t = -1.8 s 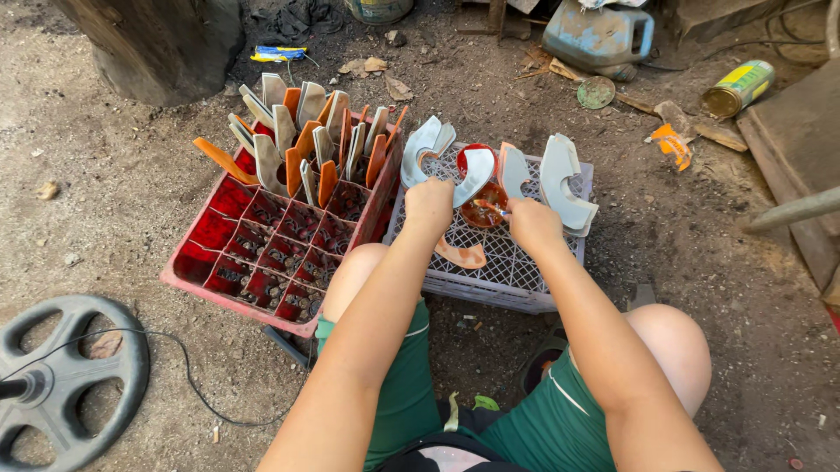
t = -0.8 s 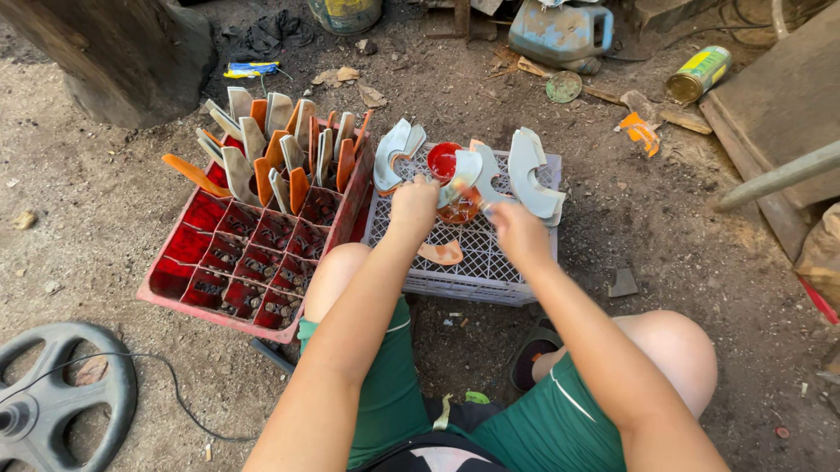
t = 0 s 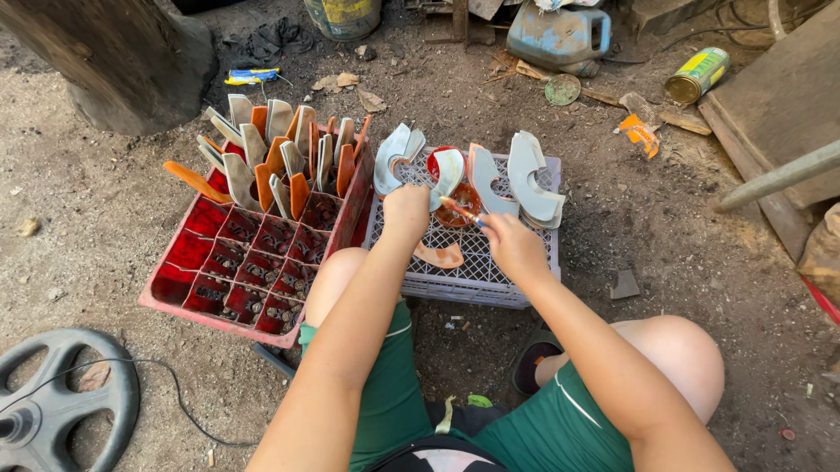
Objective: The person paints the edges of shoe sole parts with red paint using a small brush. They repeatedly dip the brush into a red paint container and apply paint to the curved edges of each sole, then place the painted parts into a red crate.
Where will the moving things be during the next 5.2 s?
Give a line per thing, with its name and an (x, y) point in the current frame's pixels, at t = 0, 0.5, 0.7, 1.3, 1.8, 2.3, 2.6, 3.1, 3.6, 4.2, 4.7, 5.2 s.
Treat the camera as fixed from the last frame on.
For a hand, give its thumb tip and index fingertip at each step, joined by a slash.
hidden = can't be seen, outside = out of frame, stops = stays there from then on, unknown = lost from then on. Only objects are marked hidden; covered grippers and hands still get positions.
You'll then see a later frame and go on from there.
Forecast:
curved grey-white sole part: (449, 174) (462, 185) (470, 187) (474, 195) (469, 197) (475, 206) (477, 204) (461, 171) (445, 164) (427, 171) (409, 174) (424, 165)
small blue-handled brush: (470, 216) (493, 188) (499, 187) (508, 194) (509, 196) (536, 190) (510, 196) (490, 208) (534, 152) (468, 205) (477, 204) (493, 163)
left hand: (416, 206)/(420, 200) (422, 205)/(430, 195) (424, 203)/(439, 193) (423, 202)/(439, 196) (419, 205)/(438, 194) (426, 206)/(441, 199) (429, 207)/(444, 199) (417, 197)/(430, 182) (438, 217)/(429, 179) (429, 181)/(436, 182) (400, 171)/(421, 177) (402, 169)/(436, 178)
right hand: (483, 231)/(484, 223) (507, 208)/(507, 199) (510, 203)/(512, 195) (524, 210)/(522, 200) (527, 209)/(523, 199) (551, 206)/(548, 195) (527, 210)/(524, 201) (502, 215)/(497, 215) (543, 171)/(534, 165) (488, 214)/(486, 215) (487, 211)/(487, 208) (508, 188)/(504, 176)

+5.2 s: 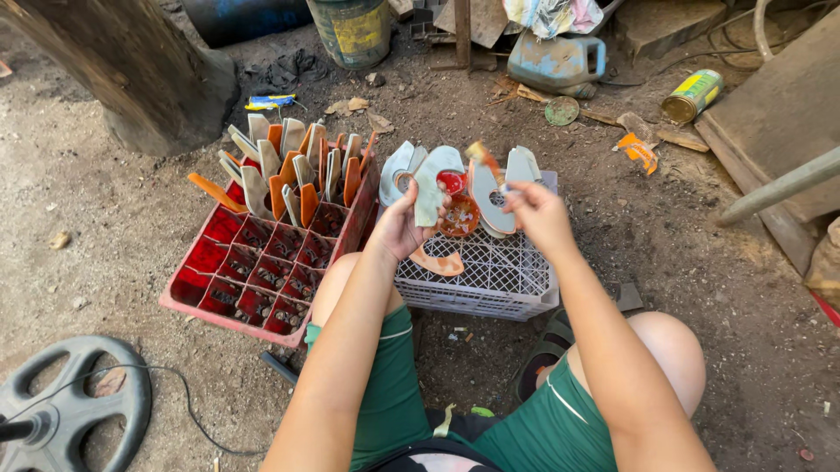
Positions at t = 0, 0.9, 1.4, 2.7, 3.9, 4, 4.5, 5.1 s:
curved grey-white sole part: (430, 177) (447, 188) (442, 178) (451, 175) (448, 168) stops
small blue-handled brush: (496, 174) (498, 180) (472, 195) (478, 180) (485, 176) (493, 177) (496, 167) (519, 168)
left hand: (410, 180)/(442, 189) (429, 190)/(455, 199) (424, 185)/(450, 191) (437, 193)/(459, 196) (429, 190)/(454, 189) (427, 189)/(452, 187) stops
right hand: (510, 198)/(506, 187) (500, 203)/(498, 193) (497, 208)/(491, 197) (489, 199)/(489, 190) (498, 195)/(499, 185) (498, 196)/(499, 186) (512, 189)/(510, 175) (523, 186)/(523, 174)

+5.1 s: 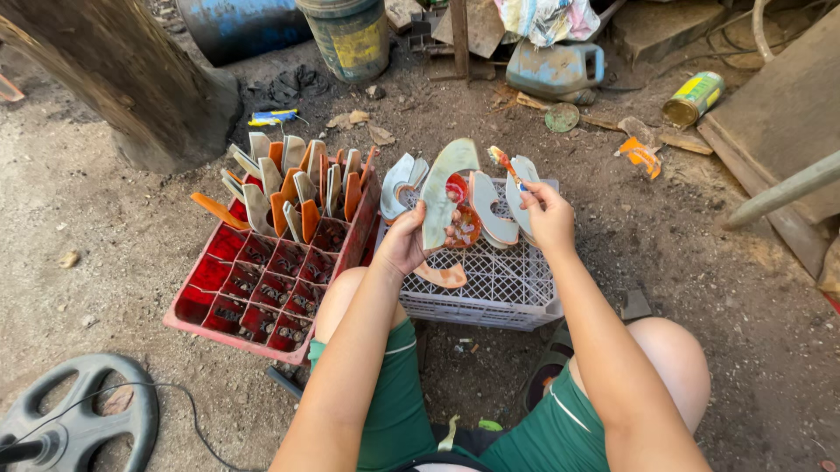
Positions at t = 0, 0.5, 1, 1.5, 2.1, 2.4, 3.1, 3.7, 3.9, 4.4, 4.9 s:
curved grey-white sole part: (438, 180) (448, 193) (446, 189) (446, 190) (442, 184) (444, 181) (426, 178) (419, 181) (409, 186) (340, 213) (316, 227)
small blue-handled brush: (514, 176) (494, 181) (489, 196) (492, 198) (474, 221) (508, 176) (473, 219) (467, 226) (462, 231) (446, 247) (446, 247)
left hand: (418, 201)/(447, 199) (428, 203)/(454, 209) (425, 201)/(451, 205) (424, 202)/(450, 207) (425, 201)/(451, 205) (425, 202)/(451, 204) (407, 199)/(438, 198) (409, 200)/(435, 195) (408, 198)/(424, 189) (340, 214)/(347, 198) (308, 225)/(324, 208)
right hand: (519, 194)/(519, 182) (505, 199)/(500, 187) (513, 207)/(506, 194) (513, 211)/(507, 198) (501, 225)/(492, 214) (512, 199)/(513, 186) (481, 222)/(489, 234) (474, 219)/(497, 236) (466, 221)/(501, 220) (384, 207)/(389, 185) (328, 207)/(332, 195)

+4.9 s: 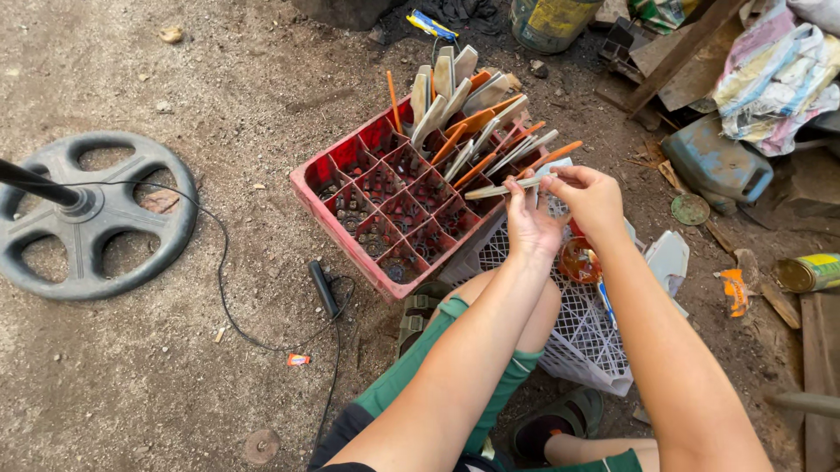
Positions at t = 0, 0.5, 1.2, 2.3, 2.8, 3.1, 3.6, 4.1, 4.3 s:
curved grey-white sole part: (509, 187) (495, 179) (506, 172) hidden (491, 176) (494, 179) (492, 172) (500, 181) (500, 181)
left hand: (505, 182)/(521, 173) (476, 180)/(509, 174) (456, 212)/(448, 203) (458, 217)/(454, 199) (453, 222)/(450, 204) (453, 223)/(450, 206) (454, 223)/(451, 205) (451, 219)/(455, 198) (508, 221)/(515, 191)
right hand: (547, 182)/(550, 171) (510, 172)/(517, 161) (514, 166)/(521, 152) (477, 198)/(471, 191) (507, 168)/(505, 161) (517, 169)/(521, 163) (513, 165)/(515, 159) (542, 166)/(543, 159) (628, 234)/(633, 227)

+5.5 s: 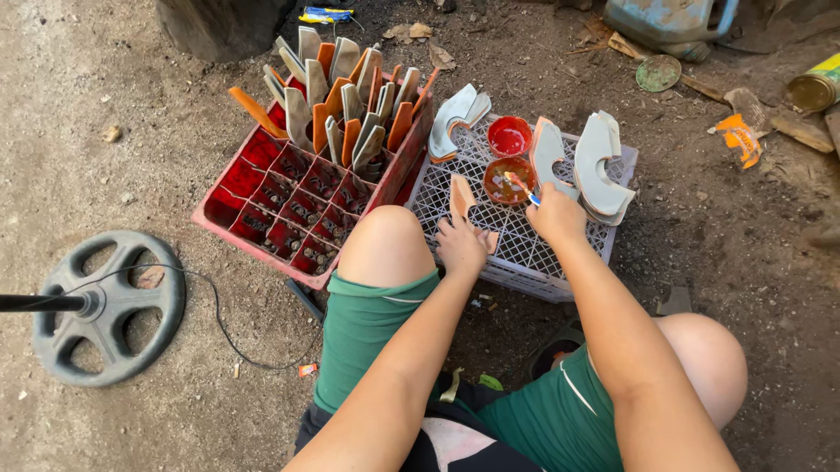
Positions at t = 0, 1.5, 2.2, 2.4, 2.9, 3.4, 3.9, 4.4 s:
small blue-handled brush: (529, 194) (553, 174) (507, 194) (521, 189) (574, 170) (550, 166) (550, 164) (537, 169)
curved orange sole part: (462, 208) (478, 129) (478, 136) (483, 125) (499, 140) (512, 144) (514, 141) (504, 128)
left hand: (486, 234)/(453, 213) (467, 155)/(463, 125) (466, 150)/(464, 138) (460, 143)/(458, 130) (468, 144)/(471, 153) (487, 137)/(485, 147) (490, 144)/(490, 153) (470, 133)/(475, 145)
right hand: (532, 207)/(547, 199) (560, 198)/(562, 182) (516, 205)/(522, 205) (529, 198)/(530, 198) (585, 190)/(582, 189) (546, 188)/(550, 181) stops

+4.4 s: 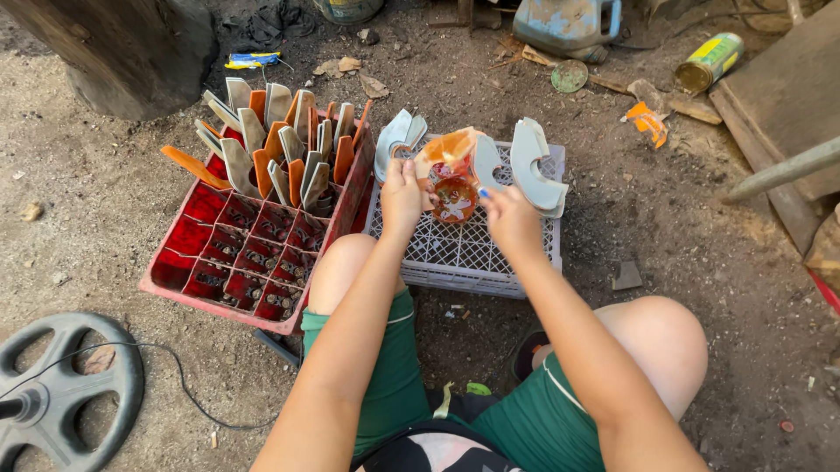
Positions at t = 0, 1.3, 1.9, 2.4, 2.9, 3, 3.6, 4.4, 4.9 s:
small blue-handled brush: (478, 186) (517, 165) (483, 177) (482, 206) (471, 211) (476, 203) (493, 195) (485, 195) (465, 202)
curved orange sole part: (442, 151) (452, 156) (445, 158) (404, 158) (434, 180) (433, 181) (453, 185) (453, 186) (438, 187)
left hand: (410, 162)/(417, 172) (411, 160)/(414, 177) (408, 161)/(410, 173) (419, 171)/(407, 172) (422, 213)/(414, 193) (412, 214)/(412, 193) (424, 217)/(434, 196) (430, 217)/(434, 199) (419, 217)/(418, 205)
right hand: (488, 202)/(488, 194) (516, 185)/(522, 178) (492, 197)/(495, 186) (493, 216)/(506, 203) (476, 211)/(482, 212) (479, 208)/(491, 208) (498, 213)/(498, 203) (496, 207)/(499, 201) (483, 213)/(485, 213)

